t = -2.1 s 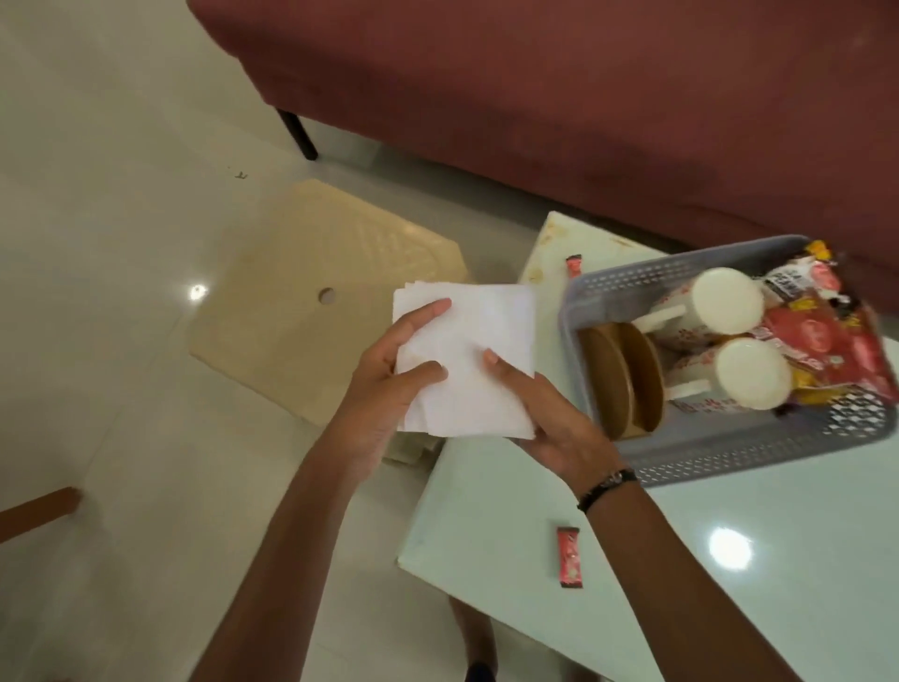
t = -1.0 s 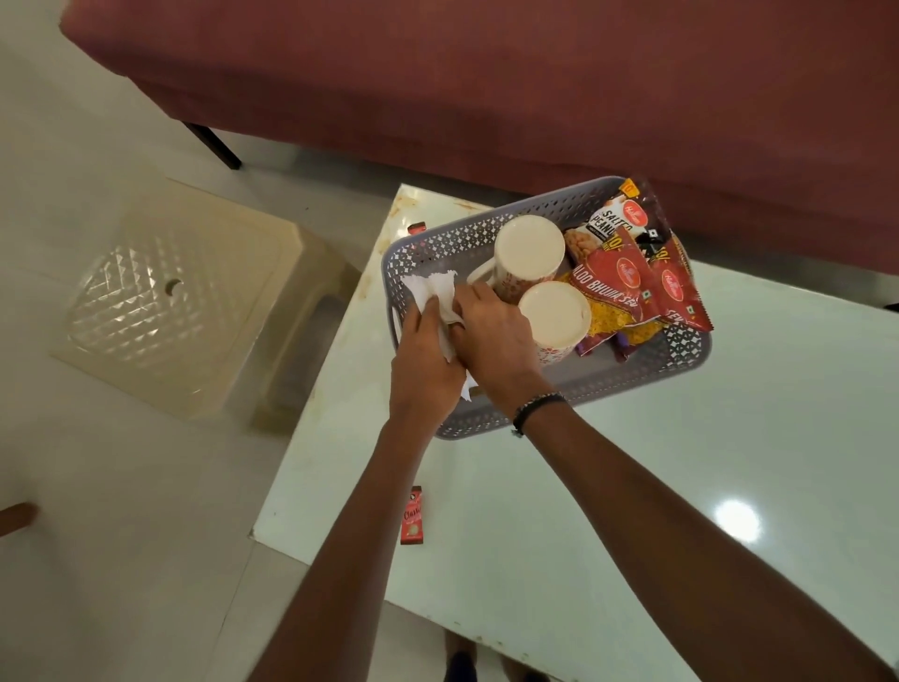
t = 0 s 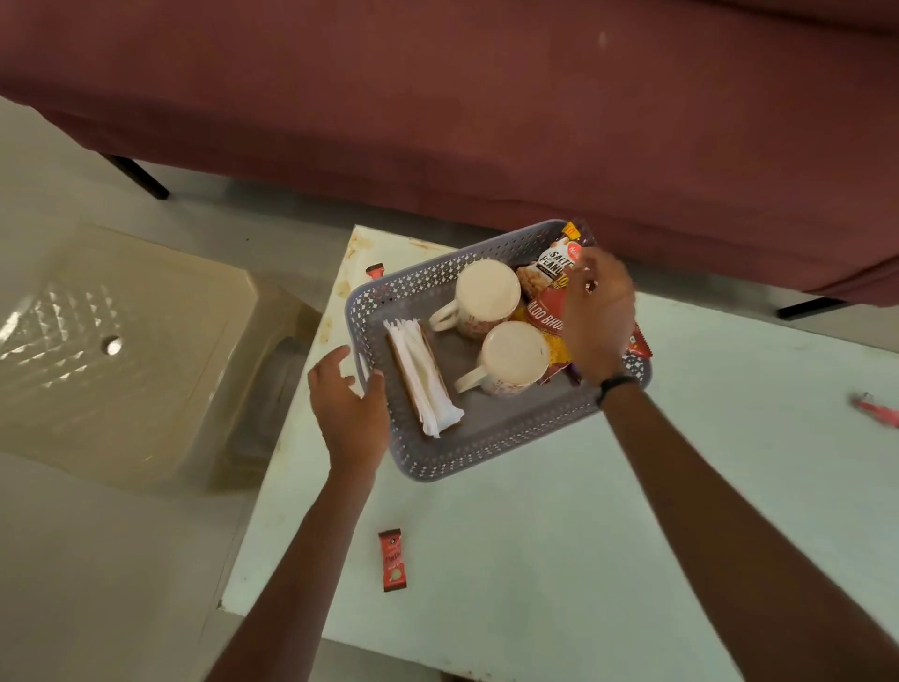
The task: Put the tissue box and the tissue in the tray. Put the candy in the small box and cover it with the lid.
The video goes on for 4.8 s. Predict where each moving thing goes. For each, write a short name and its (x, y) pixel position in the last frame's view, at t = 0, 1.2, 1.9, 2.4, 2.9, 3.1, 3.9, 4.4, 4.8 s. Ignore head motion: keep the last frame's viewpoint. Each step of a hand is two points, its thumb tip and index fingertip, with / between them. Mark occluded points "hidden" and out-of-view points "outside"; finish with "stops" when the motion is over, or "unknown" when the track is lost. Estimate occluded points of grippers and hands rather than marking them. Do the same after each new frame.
stack of white tissues: (423, 377) (555, 410) (616, 472) (601, 463) (601, 463) (620, 446) (608, 465) stops
grey plastic tray: (492, 352) (670, 432) (707, 498) (691, 488) stops
left hand: (380, 365)/(349, 343) (507, 383)/(498, 367) (574, 454)/(565, 436) (553, 447)/(550, 430) (557, 448)/(553, 435) (656, 473)/(651, 426) outside outside outside
right hand: (587, 265)/(581, 252) (865, 417)/(853, 432) (885, 519)/(854, 509) (867, 505)/(839, 493) (869, 501)/(839, 487) (886, 507)/(882, 494) outside outside outside

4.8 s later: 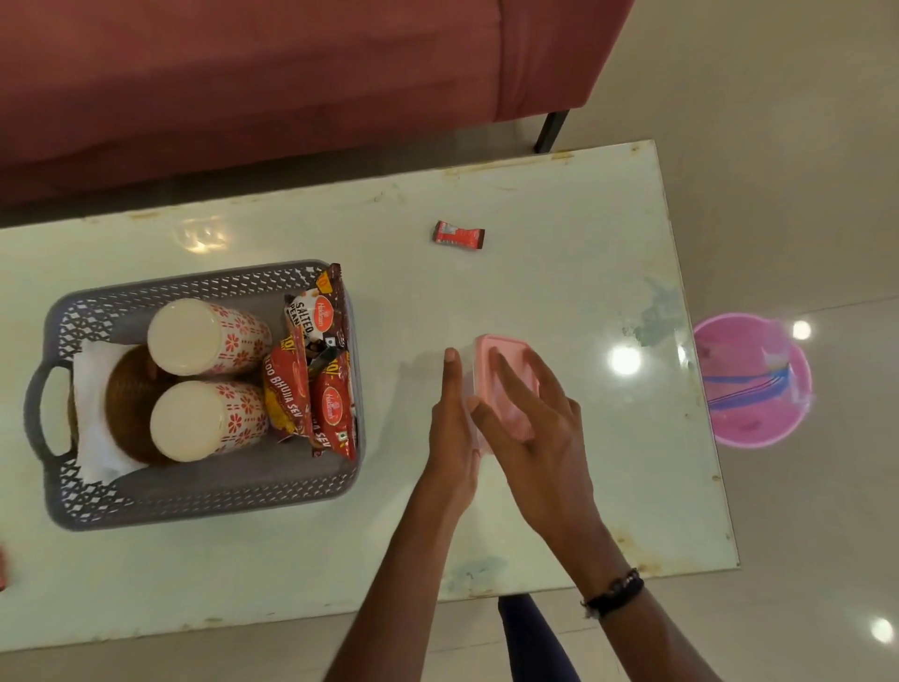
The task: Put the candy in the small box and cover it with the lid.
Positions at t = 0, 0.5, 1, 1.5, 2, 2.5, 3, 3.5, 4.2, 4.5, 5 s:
pink lid: (507, 387) (520, 390) (586, 361) (586, 352) (579, 347) stops
small clear plastic box: (490, 399) (489, 396) (481, 385) (485, 370) stops
red wrapped candy: (559, 496) (559, 496) (559, 496) (559, 496) (564, 492) (482, 354) stops
red wrapped candy: (459, 235) (459, 235) (459, 235) (459, 235) (459, 235) (459, 235) (465, 251) (502, 387) (481, 401) stops
red wrapped candy: (1, 568) (1, 568) (1, 568) (1, 568) (1, 568) (1, 568) (1, 568) (1, 568) (1, 568) (1, 568) outside
left hand: (461, 358)/(498, 357) (456, 361)/(491, 364) (463, 364)/(469, 359) (454, 360)/(447, 342) (458, 407)/(451, 385) (441, 322)/(434, 291) (469, 246)/(468, 232) (509, 377)/(480, 347) (44, 535)/(47, 511) outside outside
right hand: (476, 402)/(494, 350) (510, 400)/(511, 344) (600, 360)/(581, 349) (592, 368)/(593, 367) (549, 500)/(555, 488) (501, 386)/(500, 358) (524, 381)/(511, 365) (541, 373)/(529, 361) (137, 483)/(113, 480) outside outside

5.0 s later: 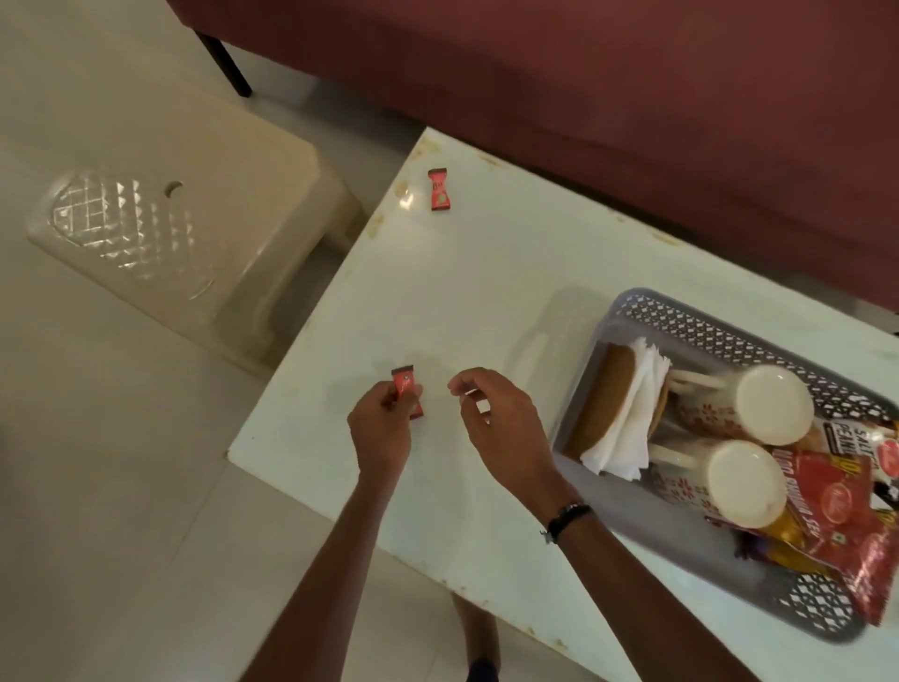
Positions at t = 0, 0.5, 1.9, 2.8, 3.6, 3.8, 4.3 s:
red wrapped candy: (407, 391) (401, 305) (799, 490) outside hidden hidden hidden
red wrapped candy: (438, 188) (438, 188) outside outside hidden hidden hidden
left hand: (413, 385)/(412, 400) (400, 296)/(399, 305) (820, 493)/(826, 494) outside outside outside outside
right hand: (468, 398)/(449, 388) (422, 249)/(415, 199) outside outside outside outside outside

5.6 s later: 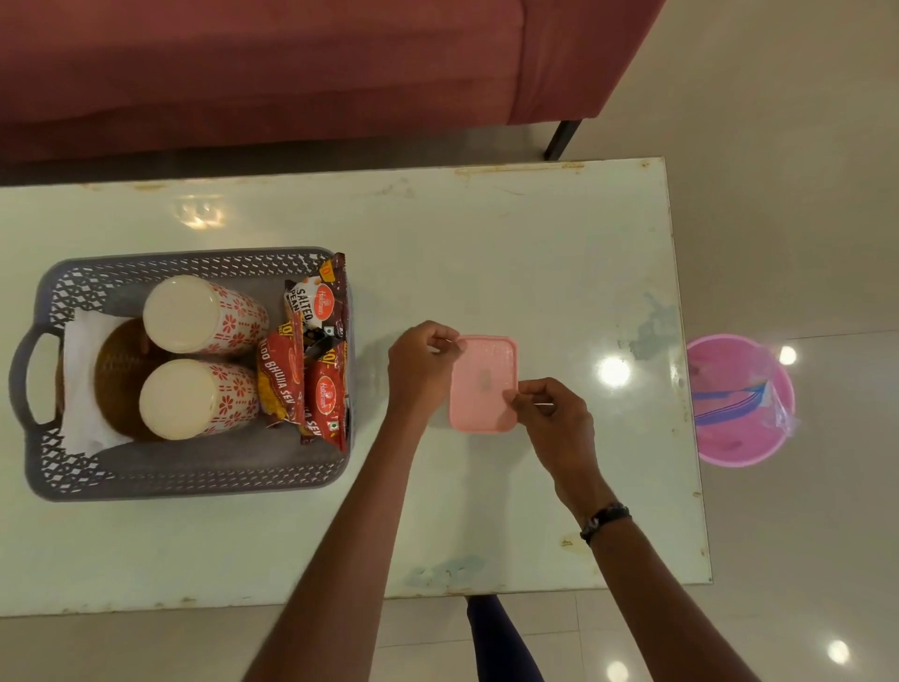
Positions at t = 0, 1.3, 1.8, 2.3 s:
pink lid: (483, 384) (444, 364) (385, 366) (386, 367)
small clear plastic box: (480, 389) (443, 370) (386, 372) (384, 375)
left hand: (461, 342)/(455, 337) (457, 417)/(445, 368) (425, 478)/(402, 432) (398, 493)/(395, 441)
right hand: (510, 391)/(514, 393) (469, 385)/(479, 368) (413, 381)/(429, 341) (420, 386)/(461, 349)

